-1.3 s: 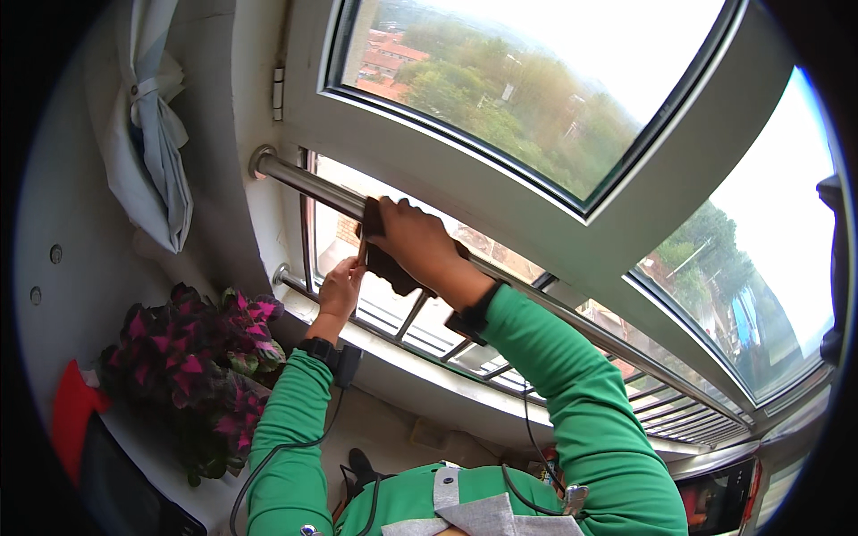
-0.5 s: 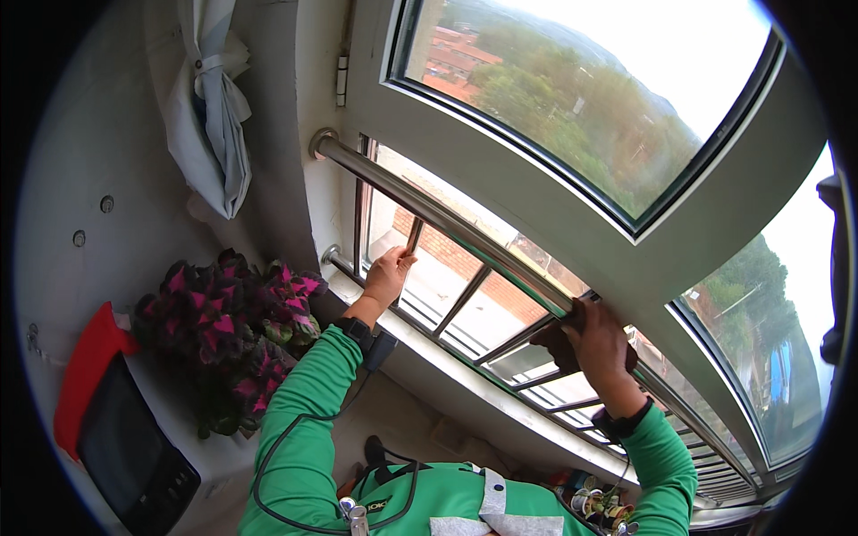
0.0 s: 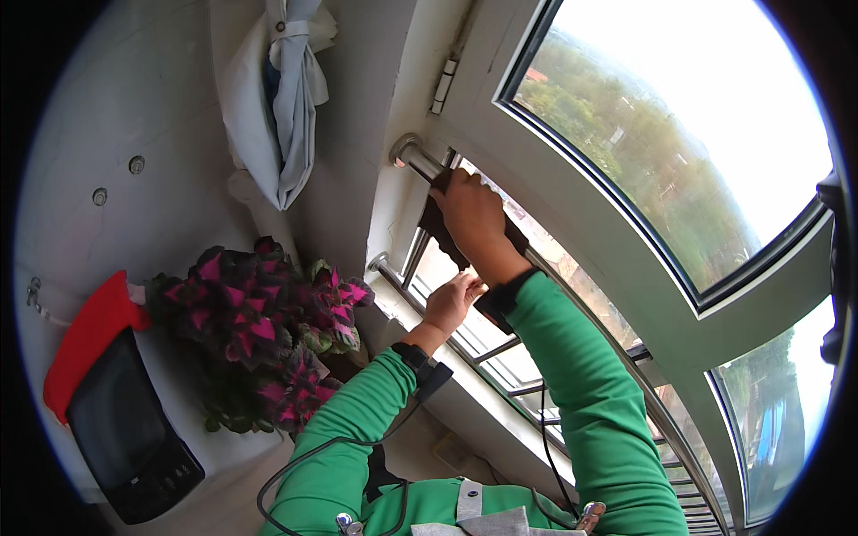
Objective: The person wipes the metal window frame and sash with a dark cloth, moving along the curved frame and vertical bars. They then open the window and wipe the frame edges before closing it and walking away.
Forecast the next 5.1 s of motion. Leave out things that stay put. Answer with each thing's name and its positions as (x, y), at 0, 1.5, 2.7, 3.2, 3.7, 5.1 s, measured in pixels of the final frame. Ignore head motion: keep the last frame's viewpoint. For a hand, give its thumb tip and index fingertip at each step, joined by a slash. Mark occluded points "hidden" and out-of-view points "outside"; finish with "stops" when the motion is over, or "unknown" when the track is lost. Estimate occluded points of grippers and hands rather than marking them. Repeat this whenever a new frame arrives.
dark brown cloth: (459, 225) (646, 420) (666, 446) (639, 413) (635, 414) (658, 442)
left hand: (477, 288)/(476, 281) (471, 277)/(457, 276) (451, 267)/(445, 272) (449, 265)/(442, 270) (507, 316)/(494, 294) (533, 309)/(519, 310)
right hand: (432, 194)/(461, 186) (629, 413)/(654, 388) (653, 440)/(678, 420) (613, 397)/(641, 374) (617, 400)/(645, 377) (644, 435)/(668, 422)

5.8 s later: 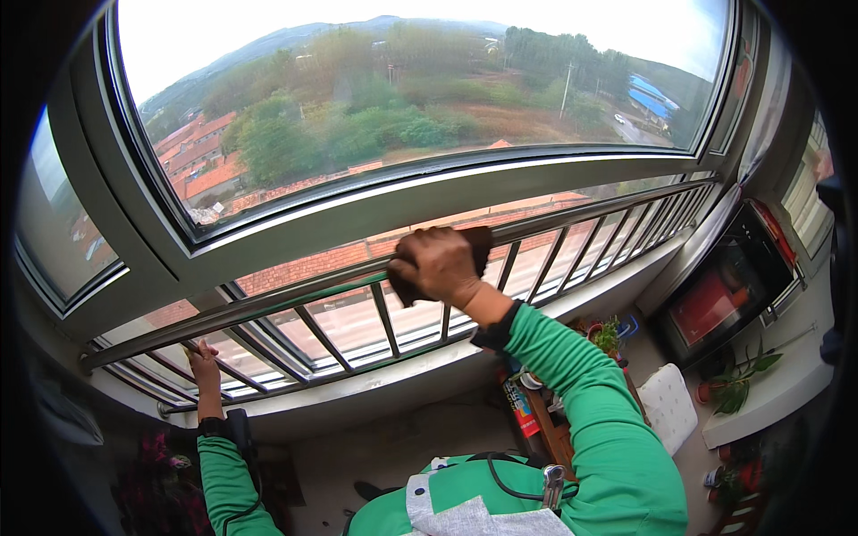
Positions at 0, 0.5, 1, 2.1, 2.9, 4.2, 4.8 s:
dark brown cloth: (438, 264) (403, 275) (579, 227) (456, 262) (409, 276) (577, 225) (547, 235)
left hand: (200, 338)/(205, 348) (198, 340)/(197, 344) (199, 341)/(199, 347) (202, 338)/(187, 334) (194, 341)/(182, 336) (191, 341)/(182, 339) (202, 341)/(191, 343)
right hand: (394, 267)/(411, 254) (369, 291)/(367, 258) (566, 233)/(569, 205) (422, 276)/(420, 242) (371, 290)/(366, 254) (561, 231)/(563, 200) (521, 250)/(518, 217)

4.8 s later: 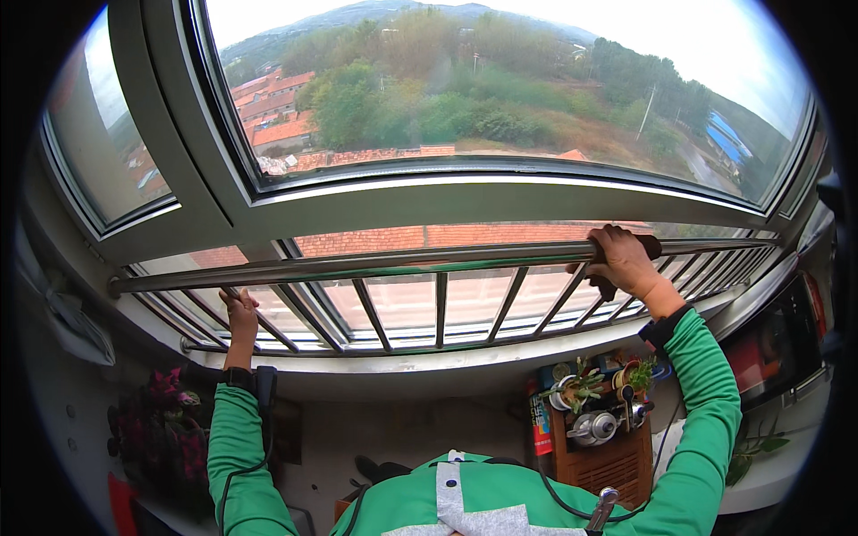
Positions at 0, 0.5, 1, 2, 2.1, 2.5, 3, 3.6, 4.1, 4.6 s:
dark brown cloth: (617, 261) (388, 269) (523, 272) (284, 276) (321, 277) (480, 270) (330, 283) (226, 289) (308, 280) (332, 279)
left hand: (244, 288)/(231, 287) (248, 293)/(223, 286) (262, 290)/(243, 285) (261, 280)/(263, 280) (264, 281)/(250, 279) (264, 279)/(261, 280) (271, 278)/(268, 281) (284, 282)/(275, 271) (252, 277)/(276, 273) (255, 278)/(280, 279)
right hand: (588, 270)/(593, 236) (315, 289)/(320, 258) (508, 275)/(496, 235) (258, 286)/(248, 255) (302, 285)/(285, 250) (465, 271)/(446, 229) (303, 278)/(286, 242) (203, 284)/(202, 259) (307, 277)/(271, 241) (332, 277)/(319, 239)

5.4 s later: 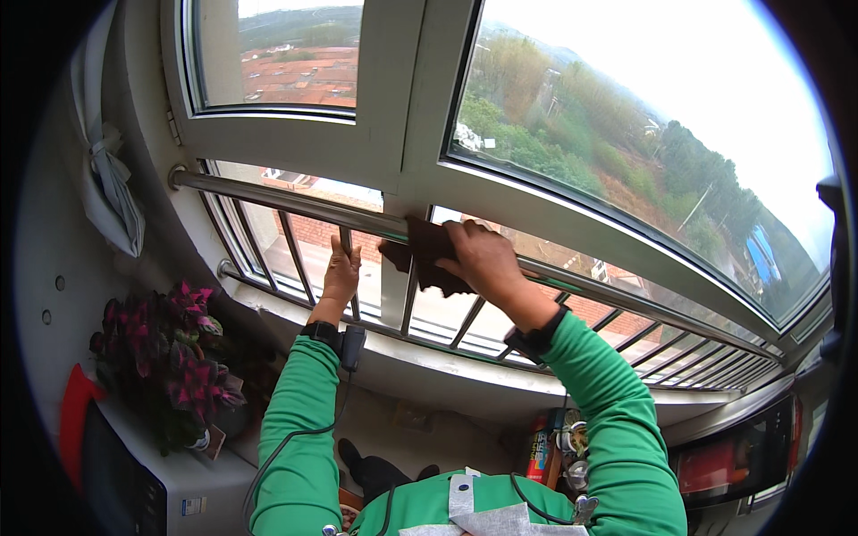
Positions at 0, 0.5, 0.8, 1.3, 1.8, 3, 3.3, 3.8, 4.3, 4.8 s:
dark brown cloth: (432, 255) (634, 318) (572, 298) (507, 275) (656, 324) (662, 322) (655, 326) (697, 341) (730, 347) (722, 344)
left hand: (356, 245)/(352, 240) (345, 248)/(325, 230) (332, 245)/(322, 235) (323, 244)/(316, 231) (323, 246)/(310, 229) (635, 337)/(652, 320) (649, 327)/(656, 299) (697, 340)/(701, 320) (734, 346)/(735, 331) (720, 344)/(726, 328)
right hand: (441, 264)/(450, 230) (632, 321)/(645, 292) (553, 301)/(575, 271) (493, 283)/(511, 259) (644, 328)/(663, 301) (671, 339)/(687, 322) (637, 396)/(636, 390) (616, 476)/(613, 473) (595, 514)/(594, 512) (580, 519)/(580, 518)

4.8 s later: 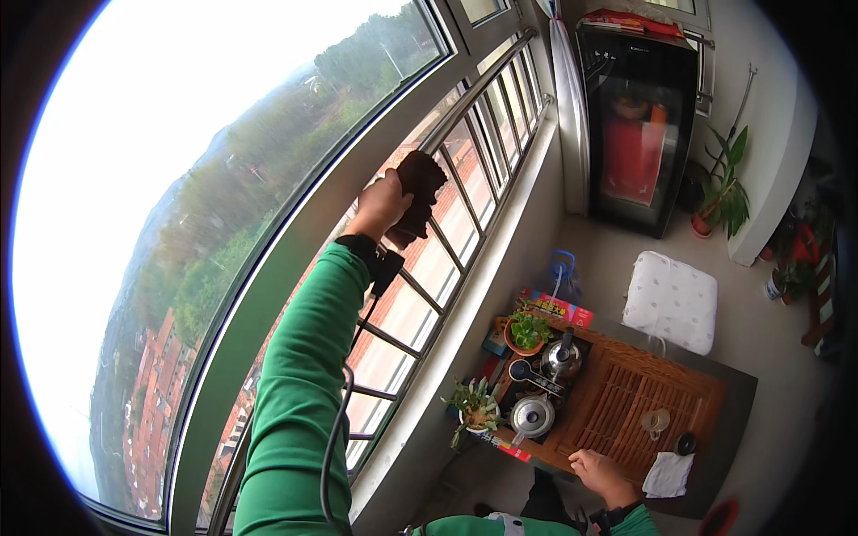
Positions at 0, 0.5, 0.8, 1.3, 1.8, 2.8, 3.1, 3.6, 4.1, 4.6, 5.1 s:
dark brown cloth: (414, 194) (320, 354) (275, 439) (342, 295) (417, 189) (428, 171) (385, 236) (290, 394) (276, 429) (374, 258) (416, 194)
left hand: (411, 200)/(391, 184) (311, 368)/(290, 332) (270, 447)/(244, 415) (342, 297)/(321, 276) (418, 175)/(399, 166) (422, 172)/(400, 159) (377, 244)/(355, 226) (284, 416)/(260, 386) (274, 431)/(247, 406) (371, 249)/(347, 241) (411, 197)/(392, 179)
right hand: (571, 465)/(572, 459) (507, 486)/(508, 479) (481, 493)/(484, 484) (513, 481)/(515, 473) (542, 452)/(544, 446) (577, 445)/(579, 437) (550, 458)/(553, 449) (488, 493)/(489, 483) (497, 491)/(498, 482) (523, 472)/(524, 463) (548, 468)/(549, 459)

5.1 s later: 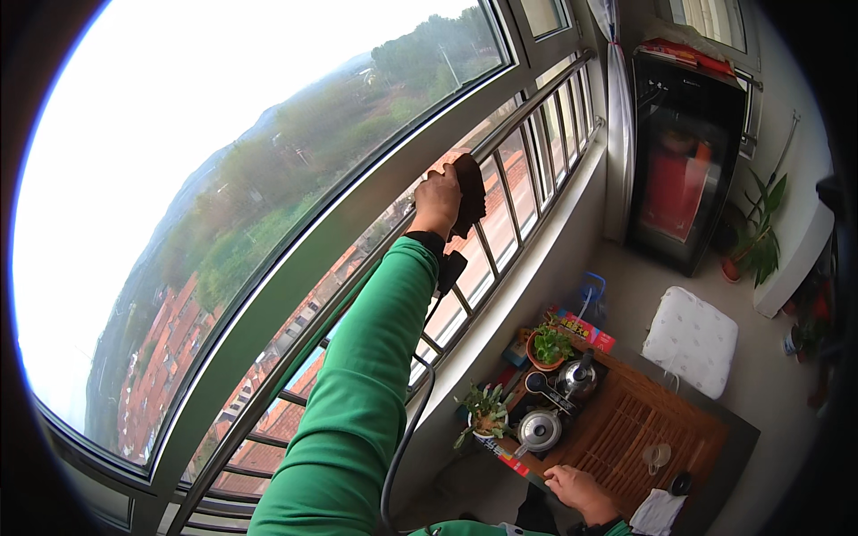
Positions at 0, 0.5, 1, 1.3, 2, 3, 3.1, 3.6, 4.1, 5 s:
dark brown cloth: (464, 194) (340, 336) (251, 448) (258, 444) (332, 346) (218, 491) (211, 493) (259, 434) (222, 482) (221, 484)
left hand: (459, 196)/(443, 176) (329, 356)/(309, 325) (248, 460)/(225, 437) (256, 455)/(235, 434) (336, 353)/(314, 341) (257, 495)/(245, 490) (260, 488)/(250, 483) (275, 483)/(272, 482) (280, 478)/(280, 479) (229, 512)/(231, 513)
right hand: (545, 483)/(548, 475) (491, 483)/(491, 472) (401, 489)/(397, 480) (330, 493)/(323, 487) (288, 375)/(287, 352) (221, 496)/(205, 479) (215, 502)/(201, 486) (271, 430)/(231, 417) (226, 485)/(204, 469) (230, 477)/(195, 471)

